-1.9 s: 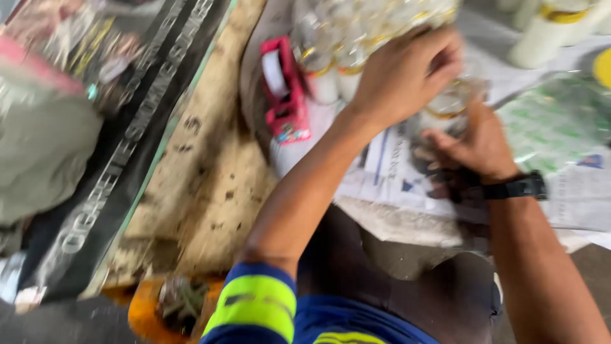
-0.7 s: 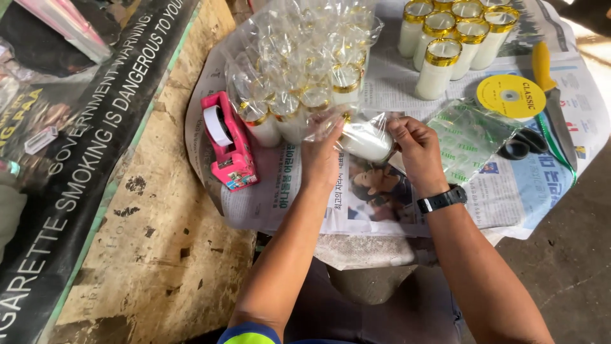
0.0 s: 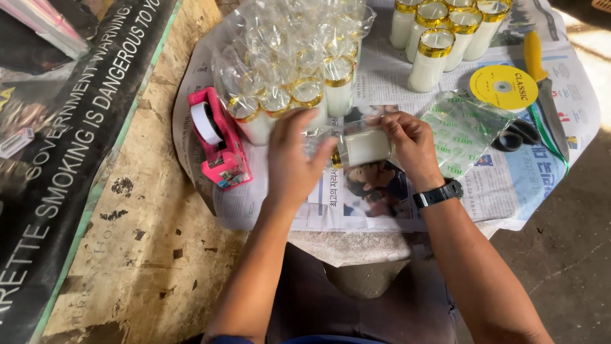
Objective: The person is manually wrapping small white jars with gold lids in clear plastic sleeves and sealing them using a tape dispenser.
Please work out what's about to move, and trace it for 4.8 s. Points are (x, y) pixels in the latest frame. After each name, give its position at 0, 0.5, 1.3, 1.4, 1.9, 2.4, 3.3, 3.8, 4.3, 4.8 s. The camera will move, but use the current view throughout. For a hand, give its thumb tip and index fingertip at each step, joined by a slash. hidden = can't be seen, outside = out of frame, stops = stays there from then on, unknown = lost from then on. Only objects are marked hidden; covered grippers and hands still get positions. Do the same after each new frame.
white gold-rimmed jar in clear plastic sleeve: (363, 147) (355, 155) (362, 168) (359, 172) (367, 167) (358, 170) (359, 185) (361, 173) (356, 175) (356, 175)
left hand: (332, 135)/(314, 109) (336, 143)/(328, 145) (351, 151)/(338, 154) (358, 151)/(345, 155) (363, 166)/(334, 131) (350, 194)/(347, 152) (350, 216)/(340, 173) (335, 164)/(324, 146) (347, 179)/(344, 158) (340, 162)/(338, 159)
right hand: (381, 116)/(374, 127) (381, 136)/(377, 133) (357, 177)/(363, 150) (352, 182)/(362, 152) (354, 175)/(371, 155) (450, 172)/(482, 139) (388, 177)/(390, 167) (404, 167)/(410, 164) (392, 185)/(397, 182) (383, 184)/(383, 155)

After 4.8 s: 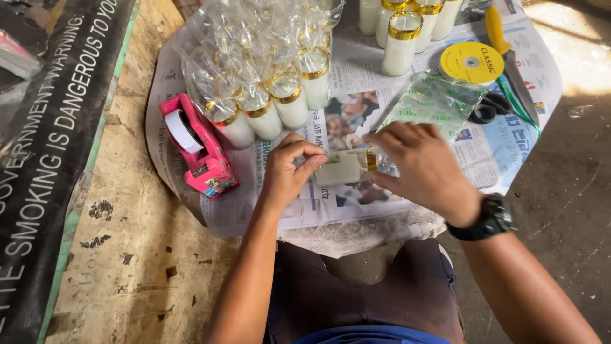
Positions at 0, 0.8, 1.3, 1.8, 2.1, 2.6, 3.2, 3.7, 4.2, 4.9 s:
white gold-rimmed jar in clear plastic sleeve: (344, 166) (339, 169) (350, 175) (354, 182) (353, 182) (342, 179) (342, 180) stops
left hand: (326, 155)/(323, 152) (321, 157)/(320, 151) (330, 183)/(327, 181) (323, 180)/(313, 184) (322, 180)/(314, 181) (296, 154)/(297, 151) (183, 153)/(186, 153) (143, 146)/(158, 138) (166, 175)/(174, 173) (213, 193)/(213, 190)
right hand: (371, 171)/(367, 142) (367, 161)/(371, 159) (379, 184)/(383, 183) (387, 192)/(388, 184) (390, 191)/(375, 168) (370, 190)/(370, 172) (375, 193)/(374, 173) (372, 196)/(372, 176) stops

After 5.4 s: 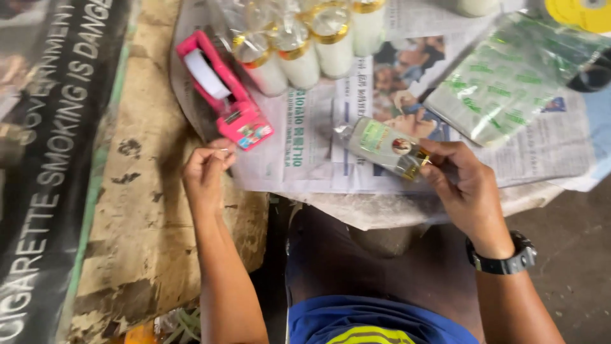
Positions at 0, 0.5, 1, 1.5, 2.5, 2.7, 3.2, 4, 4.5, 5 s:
white gold-rimmed jar in clear plastic sleeve: (387, 149) (412, 144) (418, 150) (419, 151) (416, 152) (418, 152) (399, 145) (386, 150) stops
left hand: (223, 153)/(223, 154) (411, 152)/(426, 160) (423, 147)/(428, 147) (431, 162)/(423, 136) (415, 111)/(417, 104) (436, 180)/(435, 143) (366, 123)/(367, 105) (213, 116)/(220, 115) (175, 123)/(176, 104) (222, 137)/(217, 129)
right hand: (421, 166)/(422, 144) (426, 163)/(434, 146) (430, 161)/(435, 142) (433, 162)/(435, 141) (428, 169)/(430, 138) (425, 172)/(427, 129) (426, 171)/(428, 129) (423, 173)/(418, 134) stops

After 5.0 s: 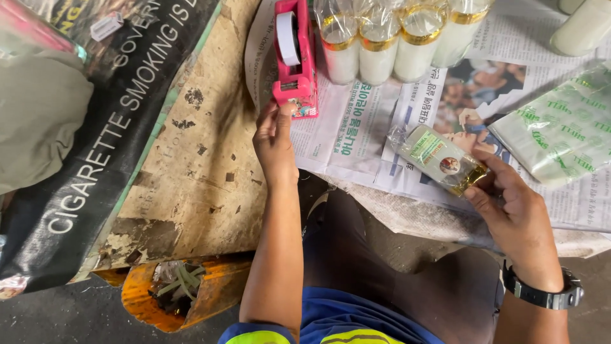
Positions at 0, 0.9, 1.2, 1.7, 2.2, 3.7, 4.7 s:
white gold-rimmed jar in clear plastic sleeve: (442, 161) (451, 156) (451, 158) (452, 159) (450, 164) (447, 163) (481, 147)
left hand: (286, 106)/(281, 98) (416, 133)/(434, 142) (419, 126)/(437, 131) (431, 150)/(436, 120) (445, 121)/(440, 123) (422, 174)/(440, 128) (471, 146)/(462, 143)
right hand: (470, 190)/(477, 153) (479, 181)/(478, 146) (478, 182)/(477, 147) (482, 183)/(481, 148) (478, 191)/(481, 153) (476, 186)/(484, 148) (450, 168)/(496, 113)

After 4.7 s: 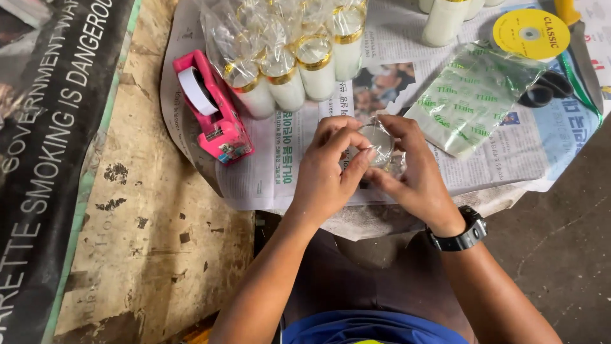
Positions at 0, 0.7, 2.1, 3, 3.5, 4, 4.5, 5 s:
white gold-rimmed jar in clear plastic sleeve: (379, 148) (364, 157) (364, 160) (366, 165) (363, 164) (366, 163) (361, 165) (362, 154)
pink tape dispenser: (211, 108) (211, 108) (203, 113) (194, 109) stops
left hand: (369, 151)/(362, 149) (366, 155)/(357, 140) (177, 127)/(173, 120) (191, 118)/(163, 131) (183, 148)/(180, 149) (188, 163)/(181, 156) (232, 195)/(259, 198) (338, 174)/(365, 156)
right hand: (364, 172)/(382, 115) (374, 150)/(376, 144) (376, 149)/(373, 150) (379, 157)/(376, 154) (378, 157)/(371, 152) (380, 153)/(377, 153) (375, 156)/(368, 152) (378, 143)/(370, 152)

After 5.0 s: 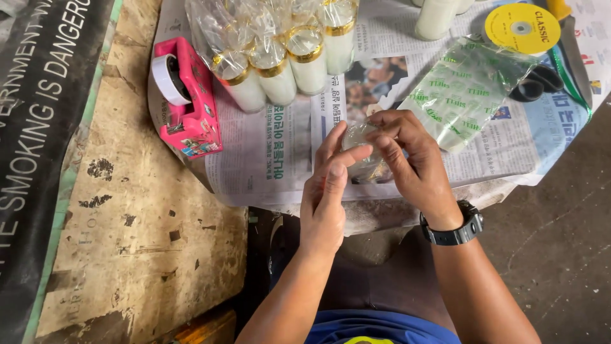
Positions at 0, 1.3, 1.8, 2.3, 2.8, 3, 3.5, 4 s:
white gold-rimmed jar in clear plastic sleeve: (363, 145) (381, 145) (376, 140) (359, 149) (359, 153) (356, 154) (379, 167) (447, 213)
left hand: (339, 165)/(366, 147) (373, 119)/(366, 125) (368, 120)/(361, 120) (377, 182)/(367, 136) (374, 338)/(380, 253) outside/(363, 270) (322, 283)/(294, 199) (434, 244)/(431, 202)
right hand: (379, 135)/(370, 144) (368, 152)/(376, 139) (365, 153)/(398, 130) (348, 170)/(369, 141) (344, 165)/(360, 125) (338, 164)/(360, 127) (395, 170)/(405, 137) (516, 202)/(434, 164)

